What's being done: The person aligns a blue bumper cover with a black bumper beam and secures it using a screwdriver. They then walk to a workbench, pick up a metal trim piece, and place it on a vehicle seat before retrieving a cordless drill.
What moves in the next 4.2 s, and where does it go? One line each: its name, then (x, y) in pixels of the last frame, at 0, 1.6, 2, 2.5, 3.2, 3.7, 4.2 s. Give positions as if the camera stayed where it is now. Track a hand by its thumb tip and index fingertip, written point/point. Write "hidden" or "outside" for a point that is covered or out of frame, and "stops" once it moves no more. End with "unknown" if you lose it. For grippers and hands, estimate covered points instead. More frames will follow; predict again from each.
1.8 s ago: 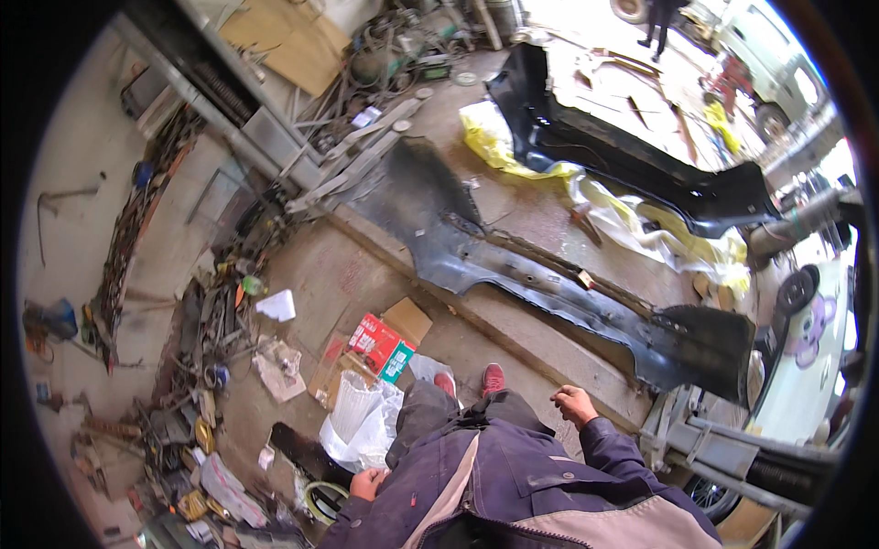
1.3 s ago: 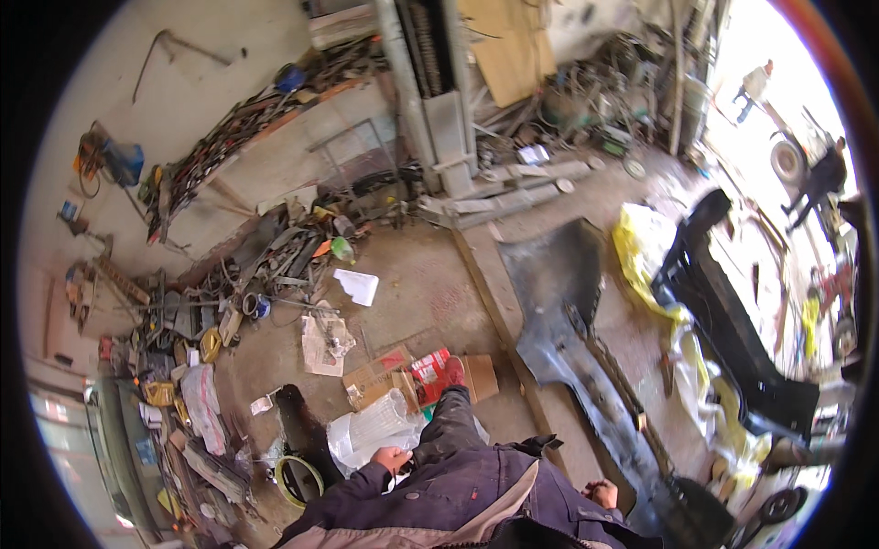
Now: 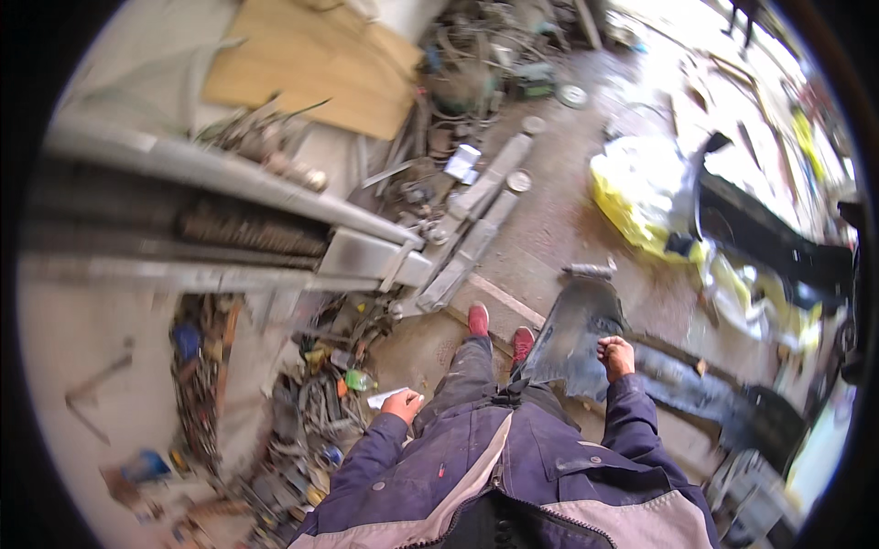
left hand: (419, 398)/(417, 399) (440, 202)/(433, 205) (502, 121)/(497, 125) outside unknown
right hand: (605, 351)/(602, 342) (596, 273)/(598, 272) (638, 182)/(637, 183) (643, 164)/(640, 176) (708, 124)/(707, 126) (711, 112)/(708, 111) (719, 100)/(719, 105)

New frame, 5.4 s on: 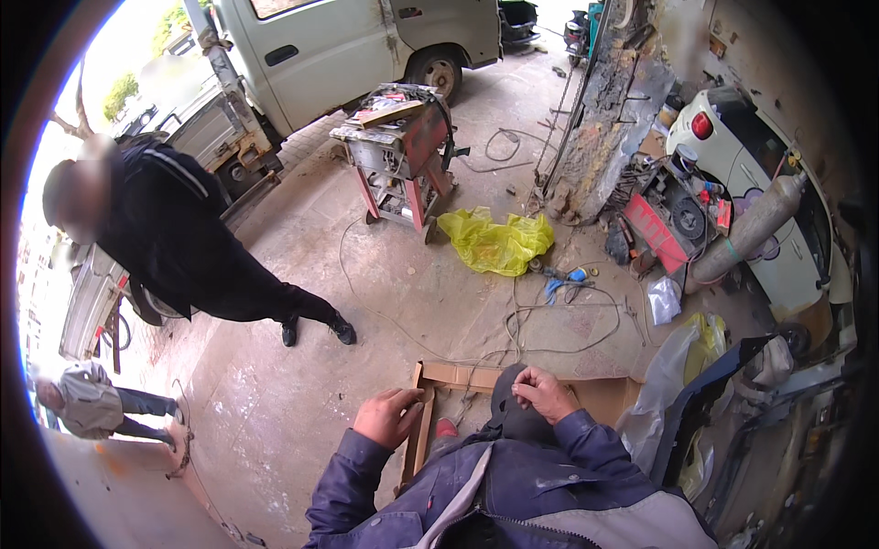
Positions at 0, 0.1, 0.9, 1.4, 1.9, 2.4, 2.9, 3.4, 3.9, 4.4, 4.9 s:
small metal screw: hidden hidden hidden hidden (495, 63) (491, 41) (448, 11) outside outside stops
left hand: (419, 411)/(420, 398) (431, 381)/(433, 370) (515, 153)/(516, 149) (516, 93)/(516, 92) (494, 62)/(496, 62) (488, 42)/(490, 42) (465, 25)/(469, 23) outside outside stops
right hand: (515, 389)/(517, 389) (505, 372)/(504, 370) (524, 158)/(521, 158) (522, 101)/(521, 103) (500, 64)/(498, 68) (495, 39)/(494, 44) (489, 37)/(488, 39) (467, 9)/(467, 11) outside (388, 11)/(384, 8) (390, 10)/(384, 7)

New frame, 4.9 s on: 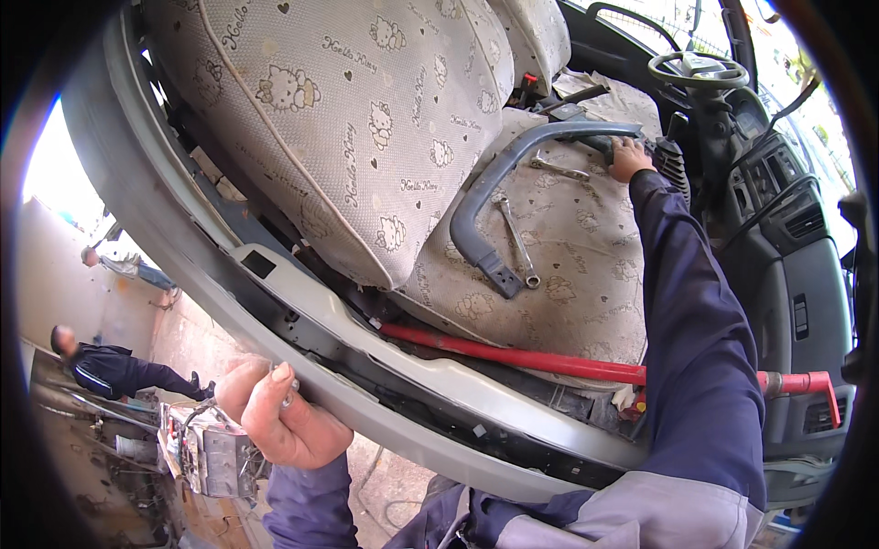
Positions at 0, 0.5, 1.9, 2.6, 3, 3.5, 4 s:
teal cordless drill: (606, 145) (602, 145) hidden outside outside outside (169, 538)
left hand: (278, 394)/(280, 368) (280, 392)/(279, 368) (341, 460)/(347, 456) outside outside outside outside
right hand: (612, 165)/(613, 137) (603, 161)/(611, 150) outside outside outside (190, 532)/(198, 539) (166, 523)/(171, 526)

